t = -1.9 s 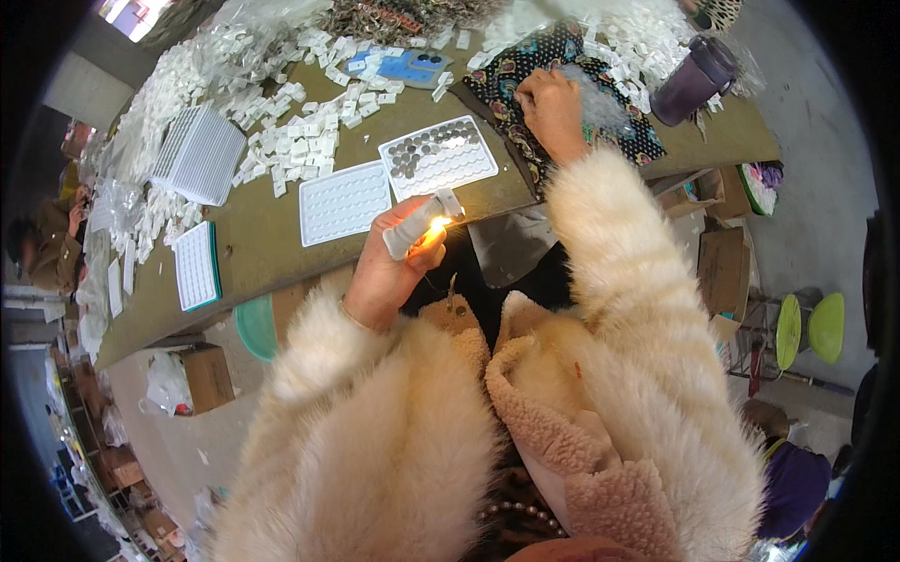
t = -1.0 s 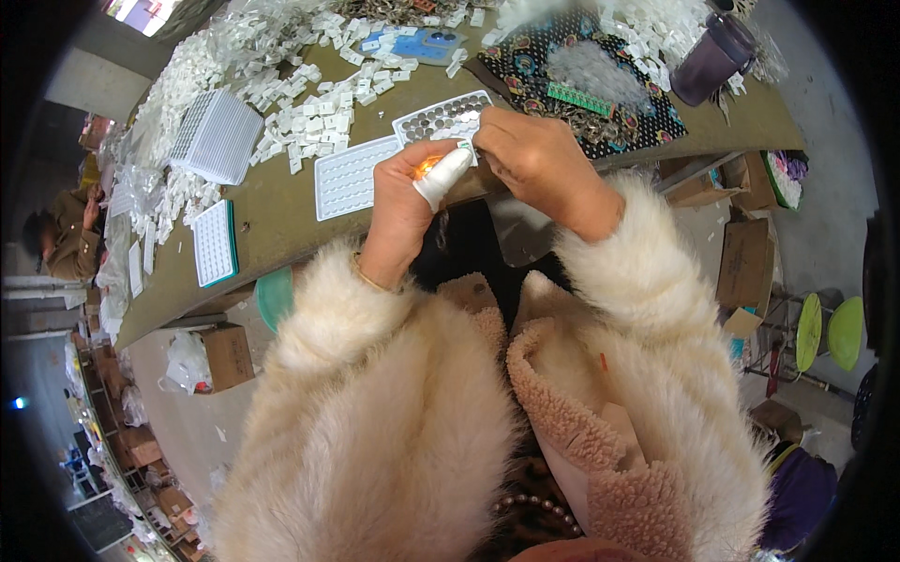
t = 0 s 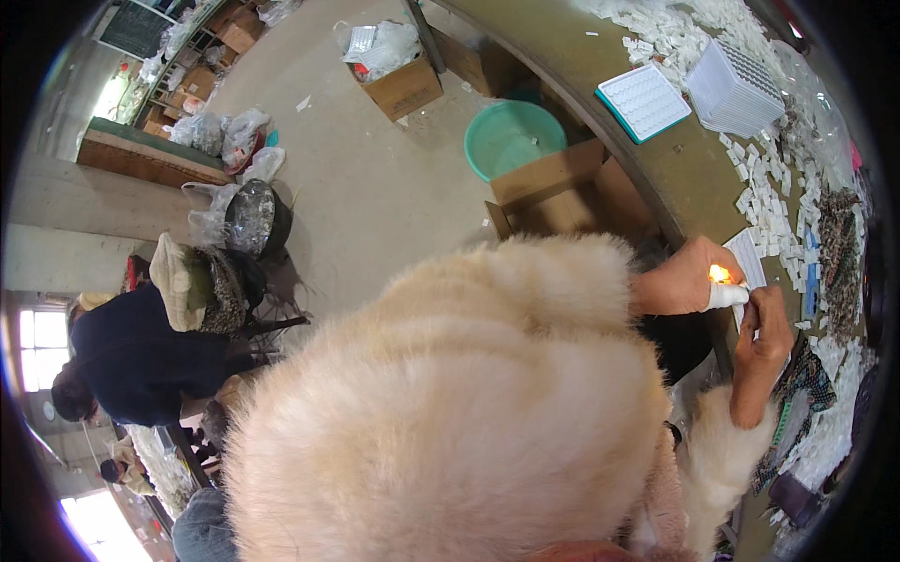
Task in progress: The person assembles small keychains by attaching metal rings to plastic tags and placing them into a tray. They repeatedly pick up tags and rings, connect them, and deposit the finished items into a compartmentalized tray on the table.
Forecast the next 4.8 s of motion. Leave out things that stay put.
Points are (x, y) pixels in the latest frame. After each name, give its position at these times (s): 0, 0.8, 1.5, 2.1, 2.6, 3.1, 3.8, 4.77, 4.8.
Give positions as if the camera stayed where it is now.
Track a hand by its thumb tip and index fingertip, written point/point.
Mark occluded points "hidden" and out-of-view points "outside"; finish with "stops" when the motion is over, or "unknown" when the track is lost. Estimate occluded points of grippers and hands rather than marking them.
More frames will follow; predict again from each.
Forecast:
white battery case with LED string: (740, 305) (766, 310) (772, 297) (757, 278) hidden hidden hidden hidden hidden
coiled LED wire with small circuit board: hidden hidden hidden (718, 335) (731, 362) (748, 370) (754, 379) (759, 394) (758, 396)
left hand: (738, 303)/(740, 289) (754, 318)/(758, 313) (761, 318)/(768, 302) (744, 293)/(761, 279) (732, 186)/(733, 180) (720, 177)/(718, 166) (724, 178)/(735, 180) (753, 385)/(765, 373) (754, 387)/(766, 375)
right hand: (756, 306)/(756, 297) (773, 324)/(774, 317) (756, 316)/(760, 295) (720, 354)/(726, 337) (728, 370)/(742, 356) (744, 375)/(755, 369) (754, 382)/(761, 378) (765, 404)/(766, 391) (765, 404)/(765, 392)

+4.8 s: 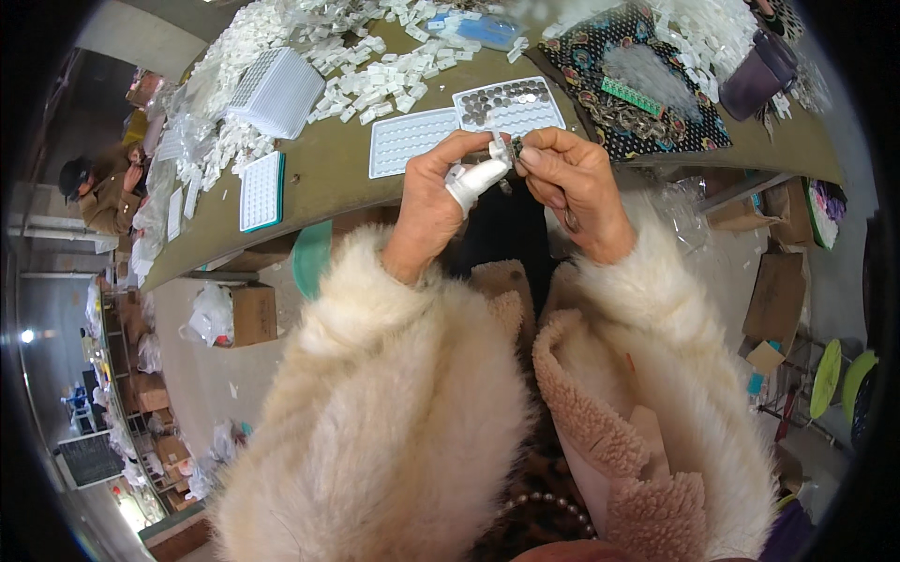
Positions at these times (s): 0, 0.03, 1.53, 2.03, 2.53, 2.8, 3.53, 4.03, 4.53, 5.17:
white hinged battery case: (499, 149) (505, 150) (486, 154) (491, 154) (501, 149) (502, 155) (483, 137) (477, 131) (493, 142) (493, 144)
coiled LED wire with small circuit board: (512, 163) (515, 164) (513, 187) (521, 198) (515, 203) (507, 212) (486, 199) (485, 188) (501, 191) (488, 206)
left hand: (502, 168)/(503, 142) (504, 168)/(504, 141) (507, 159)/(514, 146) (502, 156)/(520, 146) (507, 162)/(521, 157) (511, 186)/(515, 165) (482, 160)/(495, 157) (483, 153)/(496, 150) (496, 164)/(511, 157) (490, 161)/(502, 166)
right hand: (527, 154)/(517, 148) (528, 154)/(519, 148) (526, 175)/(531, 175) (526, 170)/(526, 163) (518, 180)/(515, 167) (520, 180)/(513, 173) (549, 103)/(547, 95) (548, 104)/(539, 95) (508, 143)/(509, 131) (531, 101)/(527, 94)

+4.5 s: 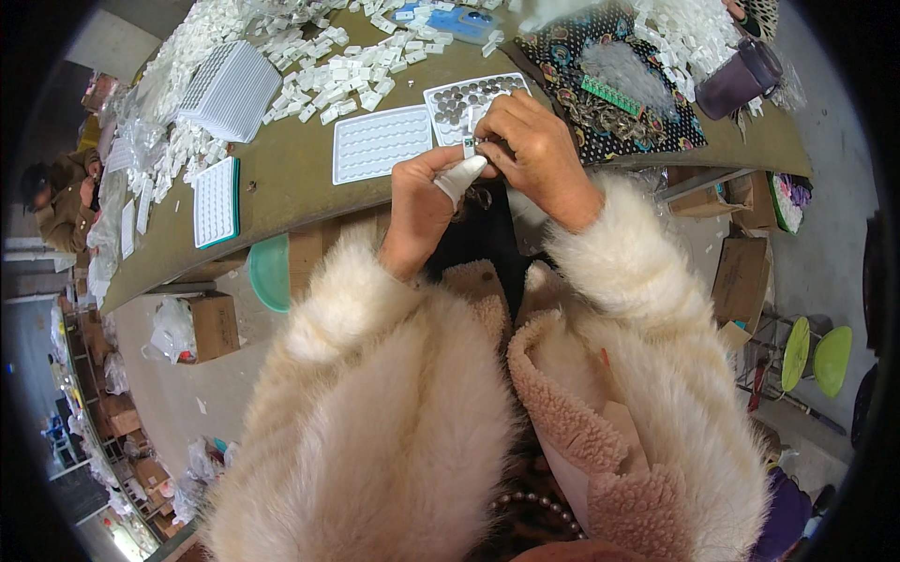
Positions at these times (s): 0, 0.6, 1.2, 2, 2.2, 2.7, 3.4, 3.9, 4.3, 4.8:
white hinged battery case: (470, 143) (469, 145) (469, 140) (509, 157) (507, 166) (500, 179) (488, 160) (487, 156) (493, 138) (496, 148)
coiled LED wire with small circuit board: (478, 195) (464, 212) (474, 195) (488, 215) (498, 223) (509, 226) (491, 199) (486, 192) stops
left hand: (472, 167)/(488, 159) (466, 164)/(478, 169) (463, 158)/(481, 160) (494, 171)/(509, 175) (489, 166)/(504, 176) (481, 173)/(496, 197) (468, 161)/(489, 161) (466, 158)/(490, 159) (475, 141)/(493, 143) (477, 149)/(497, 155)
right hand: (485, 145)/(489, 133) (507, 98)/(502, 91) (483, 140)/(483, 131) (508, 149)/(501, 145) (508, 159)/(502, 142) (498, 188)/(503, 164) (586, 61)/(590, 53) (561, 63)/(561, 59) (515, 130)/(513, 123) (514, 145)/(516, 135)

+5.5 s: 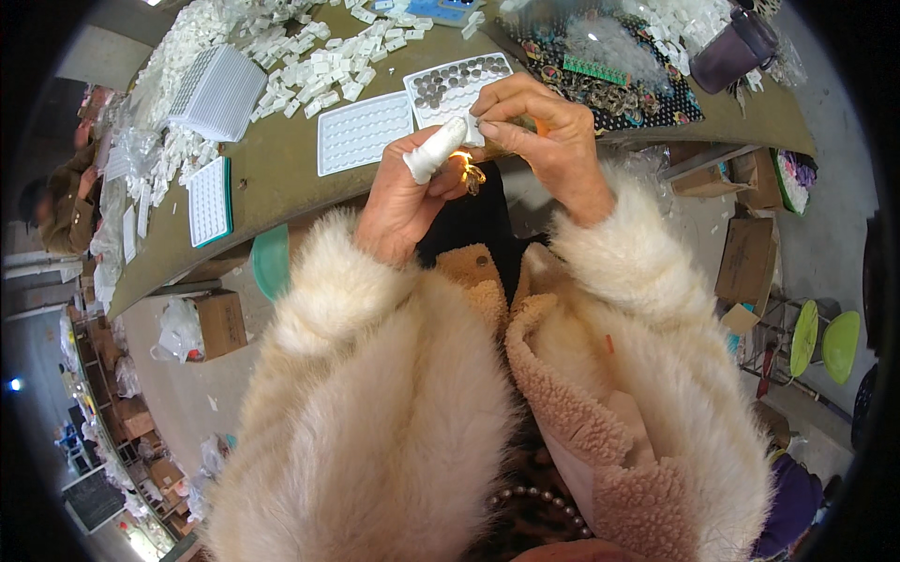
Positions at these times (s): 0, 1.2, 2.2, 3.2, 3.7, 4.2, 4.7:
white hinged battery case: (472, 131) (407, 153) hidden hidden hidden hidden hidden
coiled LED wire with small circuit board: (471, 176) (445, 153) hidden hidden hidden hidden hidden
green circuit board strip with wire coils: (595, 72) (582, 69) (534, 110) (449, 88) (456, 125) (460, 176) (486, 156)
empty white compartment tray: (364, 132) (364, 132) (364, 132) (364, 132) (279, 147) (273, 160) (273, 160)
white hinged battery case: hidden hidden hidden hidden hidden (418, 115) (458, 148)
left hand: (451, 124)/(471, 133) (344, 106)/(397, 121) (314, 100)/(309, 94) (293, 100)/(300, 82) (284, 160)/(295, 131) (418, 137)/(426, 119) (450, 160)/(456, 150)
right hand: (486, 130)/(484, 123) (583, 78)/(582, 56) (545, 108)/(533, 77) (453, 84)/(448, 48) (460, 129)/(448, 80) (457, 179)/(434, 122) (481, 165)/(480, 143)

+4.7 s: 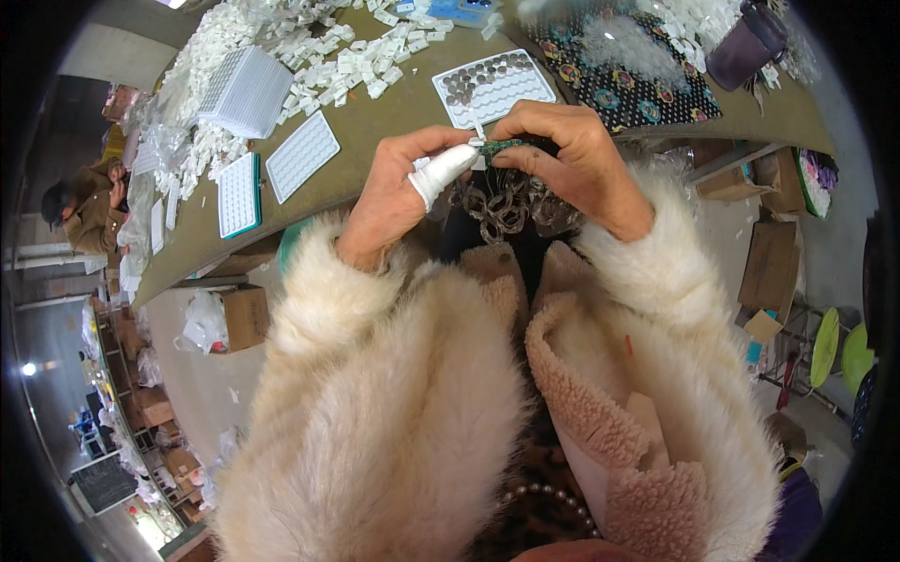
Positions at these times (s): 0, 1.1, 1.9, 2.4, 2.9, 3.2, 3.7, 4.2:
green circuit board strip with wire coils: (503, 149) (545, 112) (625, 86) stops
white hinged battery case: (478, 143) (439, 119) (458, 114) (457, 117) (467, 115) (477, 131) (471, 139) (432, 121)
coiled LED wire with small circuit board: hidden (466, 171) (487, 162) (484, 164) (493, 163) (489, 179) (474, 194) (452, 167)
left hand: (470, 154)/(477, 145) (445, 135)/(452, 128) (474, 125)/(470, 103) (459, 127)/(472, 117) (469, 124)/(489, 116) (470, 134)/(490, 146) (467, 155)/(484, 153) (436, 146)/(445, 129)
right hand: (500, 159)/(499, 137) (537, 111)/(550, 103) (491, 136)/(499, 124) (505, 143)/(514, 141) (508, 139)/(510, 130) (488, 156)/(496, 139) (487, 170)/(482, 161) (462, 133)/(455, 121)

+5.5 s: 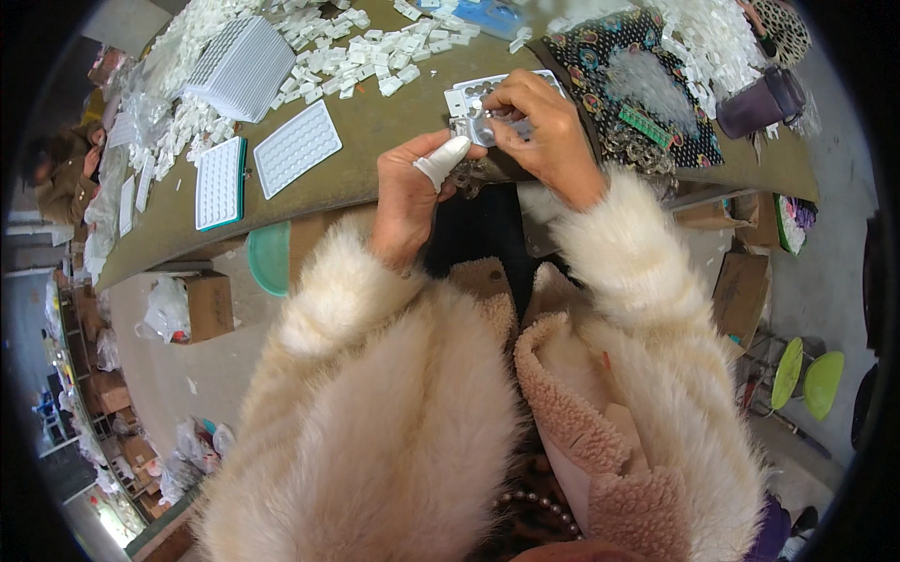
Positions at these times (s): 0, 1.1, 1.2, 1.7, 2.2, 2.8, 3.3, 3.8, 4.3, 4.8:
white hinged battery case: (458, 117) (452, 128) (450, 128) (452, 121) (476, 132) (476, 134) (518, 144) (513, 151) (536, 192) (541, 197)
coiled LED wire with small circuit board: (467, 176) (456, 191) (455, 191) (459, 181) (484, 184) (490, 186) (499, 212) (517, 203) (530, 241) (531, 231)
left hand: (461, 143)/(472, 136) (452, 144)/(463, 151) (448, 143)/(460, 153) (452, 139)/(464, 136) (478, 146)/(482, 136) (485, 151)/(484, 139) (511, 162)/(518, 166) (488, 150)/(505, 153) (526, 182)/(539, 213) (526, 192)/(543, 199)
right hand: (493, 127)/(496, 110) (491, 119)/(482, 107) (494, 110)/(485, 99) (482, 117)/(490, 112) (498, 137)/(501, 130) (497, 142)/(496, 131) (519, 133)/(510, 131) (516, 163)/(519, 131) (535, 206)/(543, 178) (611, 98)/(605, 93)

